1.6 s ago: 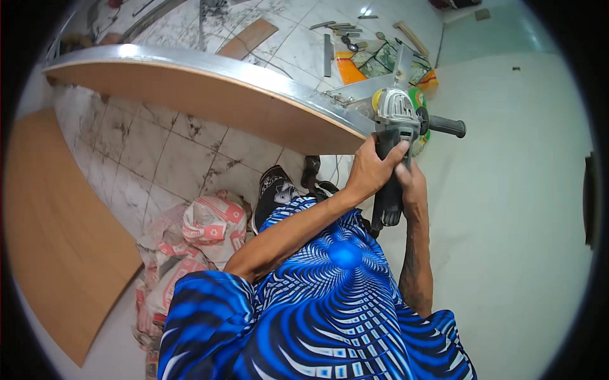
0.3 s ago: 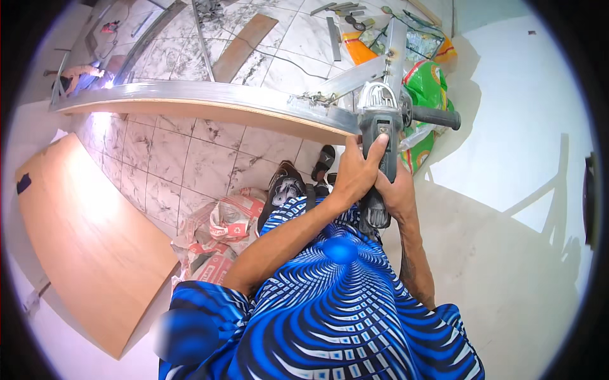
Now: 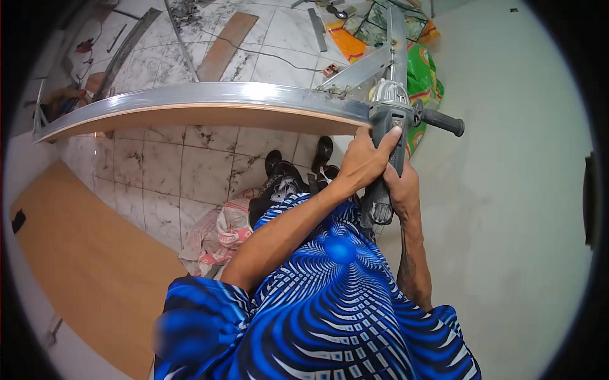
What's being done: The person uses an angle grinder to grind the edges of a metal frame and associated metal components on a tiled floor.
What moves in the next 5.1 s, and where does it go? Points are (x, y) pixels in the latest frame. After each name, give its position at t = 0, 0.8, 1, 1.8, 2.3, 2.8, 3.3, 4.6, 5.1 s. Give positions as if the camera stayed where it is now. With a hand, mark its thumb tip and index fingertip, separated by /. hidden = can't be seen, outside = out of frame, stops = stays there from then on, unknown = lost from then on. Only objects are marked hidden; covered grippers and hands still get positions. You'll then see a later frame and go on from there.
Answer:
black and silver angle grinder: (389, 130) (409, 143) (410, 140) (403, 141) (403, 141) (405, 143) (405, 142) (402, 148) (401, 148)
left hand: (395, 130)/(376, 132) (415, 151)/(399, 150) (414, 144)/(391, 140) (414, 142)/(393, 145) (412, 145)/(395, 148) (414, 148)/(394, 153) (414, 147)/(396, 149) (416, 149)/(387, 153) (415, 149)/(386, 150)
right hand: (383, 161)/(381, 155) (384, 195)/(388, 184) (384, 195)/(390, 182) (391, 195)/(392, 184) (391, 197)/(393, 184) (393, 201)/(396, 187) (393, 198)/(395, 186) (399, 197)/(389, 195) (400, 198)/(391, 195)

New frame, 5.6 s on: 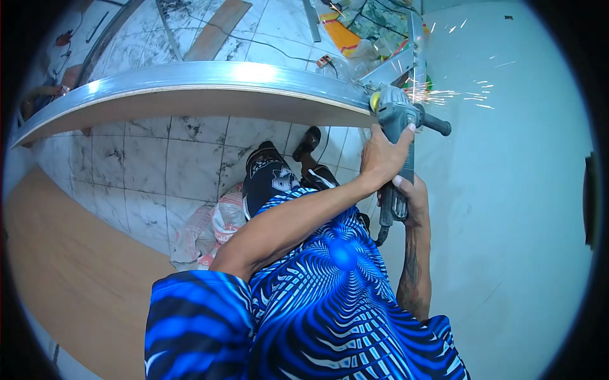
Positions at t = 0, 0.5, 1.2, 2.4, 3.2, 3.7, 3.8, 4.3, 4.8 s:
left hand: (412, 130)/(384, 135) (413, 128)/(386, 136) (414, 129)/(393, 128) stops

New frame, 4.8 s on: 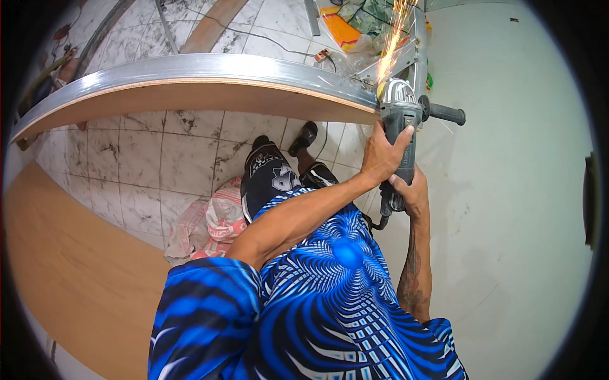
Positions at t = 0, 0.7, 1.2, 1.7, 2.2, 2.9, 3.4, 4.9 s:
black and silver angle grinder: (400, 124) (397, 124) (400, 125) (397, 124) (406, 125) (395, 113) (382, 108) (377, 107)
left hand: (410, 130)/(393, 123) (409, 129)/(392, 125) (411, 131)/(392, 123) (410, 129)/(391, 123) (417, 131)/(398, 124) (411, 119)/(385, 115) (393, 108)/(378, 115) (387, 111)/(371, 114)
right hand: (392, 177)/(392, 164) (392, 175)/(392, 162) (393, 177)/(392, 165) (392, 176)/(392, 163) (398, 180)/(398, 164) (418, 176)/(408, 147) (419, 157)/(404, 131) (411, 148)/(402, 126)

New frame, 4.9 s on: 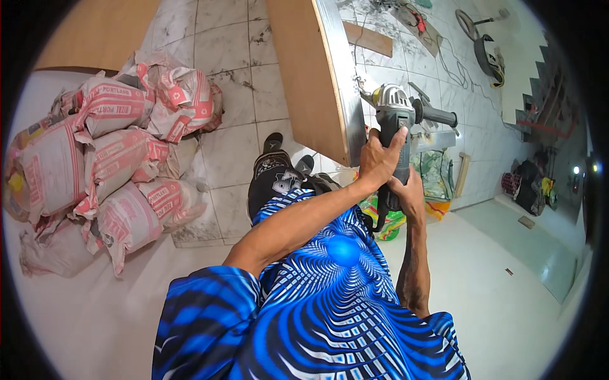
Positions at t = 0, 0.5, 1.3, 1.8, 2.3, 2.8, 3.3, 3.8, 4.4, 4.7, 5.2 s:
left hand: (402, 129)/(382, 134) (400, 131)/(380, 134) (399, 124)/(380, 131) (401, 122)/(380, 129) (399, 121)/(379, 128) (400, 122)/(381, 125) (400, 119)/(379, 123) (397, 132)/(381, 124) (405, 139)/(390, 124) (405, 133)/(384, 132) (403, 125)/(384, 133)
right hand: (385, 178)/(390, 164) (384, 178)/(391, 163) (387, 172)/(392, 158) (387, 171)/(393, 159) (386, 170)/(391, 157) (388, 169)/(392, 155) (391, 168)/(394, 153) (390, 176)/(394, 160) (396, 175)/(399, 160) stops

